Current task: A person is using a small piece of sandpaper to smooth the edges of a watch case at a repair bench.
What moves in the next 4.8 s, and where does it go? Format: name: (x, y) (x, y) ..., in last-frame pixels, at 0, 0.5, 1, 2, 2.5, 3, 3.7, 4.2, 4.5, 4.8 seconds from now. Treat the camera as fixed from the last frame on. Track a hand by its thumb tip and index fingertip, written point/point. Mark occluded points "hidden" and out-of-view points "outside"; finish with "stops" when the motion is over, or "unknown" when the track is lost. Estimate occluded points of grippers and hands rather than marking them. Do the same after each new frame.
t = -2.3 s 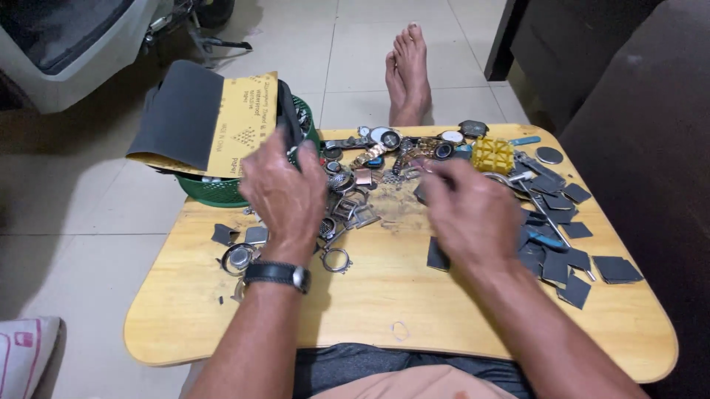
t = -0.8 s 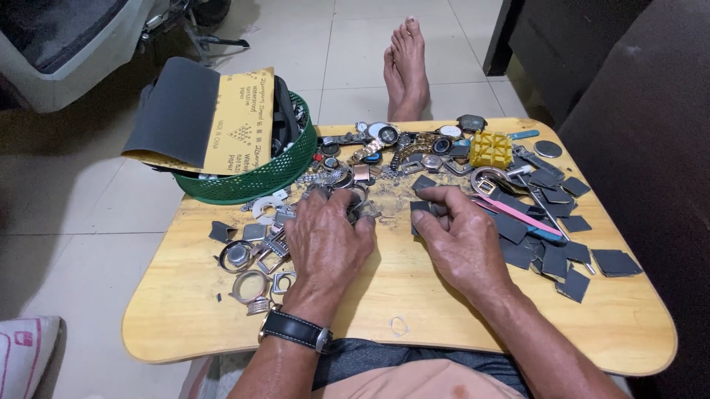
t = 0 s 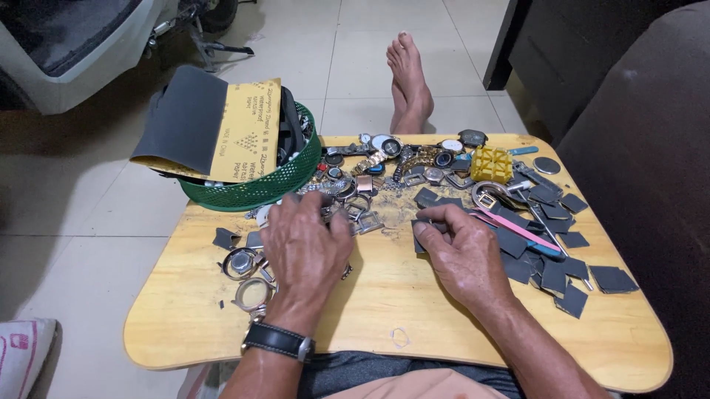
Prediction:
round silver watch case: (326, 231) (326, 231) (333, 230) (411, 241) stops
left hand: (335, 217)/(328, 207) (310, 218)/(306, 208) (322, 228)/(320, 226) (399, 230)/(400, 227) (397, 234)/(404, 237) (388, 229)/(396, 227) (393, 226)/(402, 225) (391, 226)/(393, 212) (384, 220)/(388, 207) (392, 229)/(386, 206)
right hand: (421, 233)/(417, 219) (424, 228)/(420, 216) (422, 229)/(418, 219) (419, 228)/(417, 208) (420, 221)/(424, 211) (408, 230)/(415, 211) (415, 221)/(421, 203) (408, 225)/(408, 212) (403, 219)/(407, 206) (413, 218)/(419, 205)

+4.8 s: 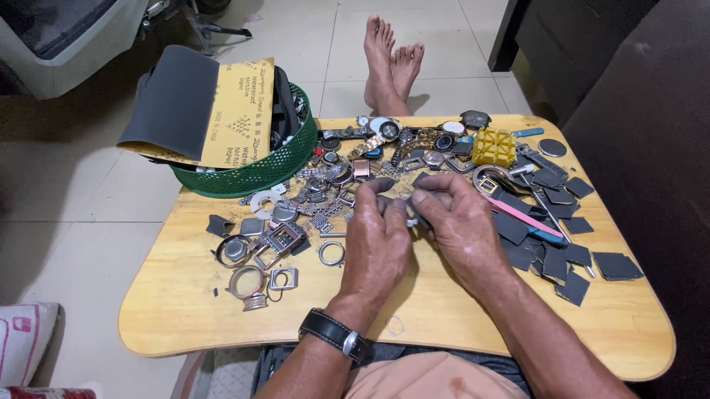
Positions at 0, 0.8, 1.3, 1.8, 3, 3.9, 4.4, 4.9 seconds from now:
left hand: (395, 203)/(388, 180) (394, 202)/(389, 180) (400, 206)/(405, 196) (394, 213)/(388, 183) (395, 211)/(395, 182) stops

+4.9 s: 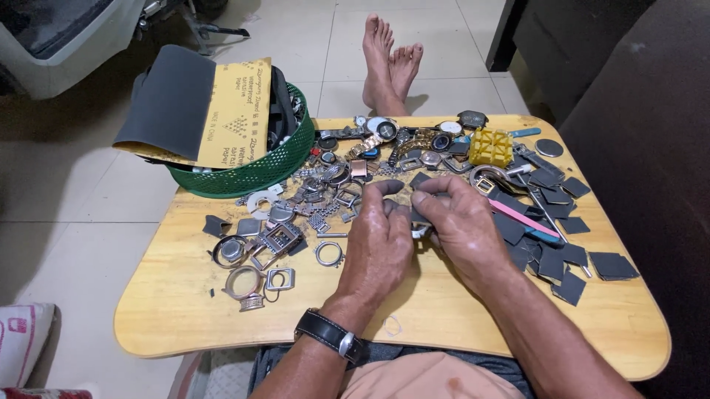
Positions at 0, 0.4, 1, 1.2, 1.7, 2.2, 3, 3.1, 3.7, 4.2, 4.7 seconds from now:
small dark sandpaper piece: (418, 212) (426, 211) (424, 221) (421, 212) (425, 205) (430, 222) (420, 211) (416, 219) (428, 201) (433, 218) (427, 211)
round silver watch case: (418, 228) (416, 206) (417, 224) (416, 221) (415, 213) (413, 213) (420, 227) (414, 227) (430, 222) (424, 225) (416, 214)
left hand: (397, 211)/(398, 184) (403, 209)/(397, 184) (394, 218)/(389, 184) (393, 216)/(392, 182) (396, 208)/(396, 184) (392, 203)/(391, 182) (398, 207)/(399, 184) (395, 204)/(395, 182) (408, 214)/(407, 182) (402, 210)/(395, 179) (400, 207)/(410, 193)
right hand: (414, 195)/(420, 186) (428, 190)/(433, 185) (415, 201)/(417, 186) (418, 195)/(426, 183) (429, 189)/(438, 180) (423, 198)/(434, 181) (413, 194)/(419, 186) (408, 199)/(417, 185) (425, 187)/(427, 182) (423, 198)/(426, 184) (422, 192)/(430, 180)

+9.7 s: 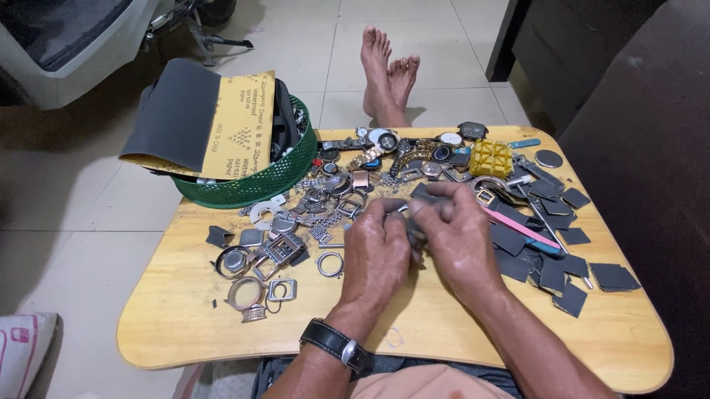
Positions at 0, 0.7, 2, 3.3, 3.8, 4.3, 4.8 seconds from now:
round silver watch case: (408, 218) (412, 231) (408, 218) (417, 234) (415, 232) (407, 229) (405, 230)
left hand: (396, 219)/(409, 208) (394, 213)/(397, 197) (392, 217)/(403, 207) (400, 219)/(417, 214) (403, 221)/(416, 210) (394, 219)/(400, 202) (390, 213)/(392, 200)
right hand: (416, 207)/(430, 190) (414, 204)/(424, 196) (417, 202)/(426, 190) (415, 200)/(424, 191) (422, 204)/(428, 197) (410, 214)/(418, 201) (410, 217)/(409, 207)

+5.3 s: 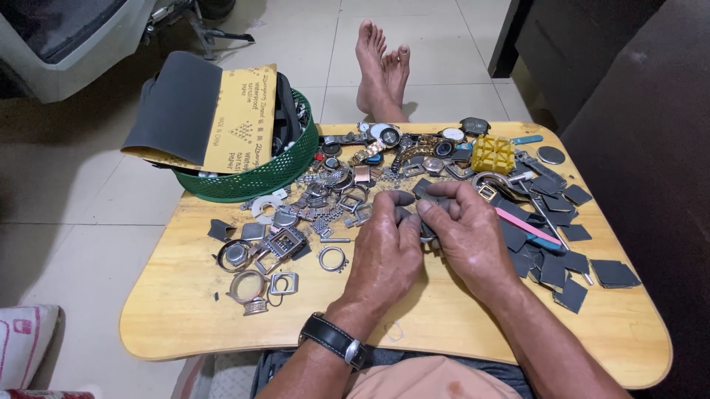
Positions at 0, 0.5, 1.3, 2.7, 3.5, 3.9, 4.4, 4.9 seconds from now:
round silver watch case: (423, 233) (427, 229) (417, 227) (420, 219) (418, 216) (418, 217) (420, 223) (421, 226)
left hand: (408, 215)/(409, 196) (409, 214)/(407, 195) (403, 210)/(405, 194) (406, 216)/(414, 208) (405, 214)/(411, 207) (404, 214)/(409, 206) (413, 218)/(421, 213) (411, 218)/(420, 215)

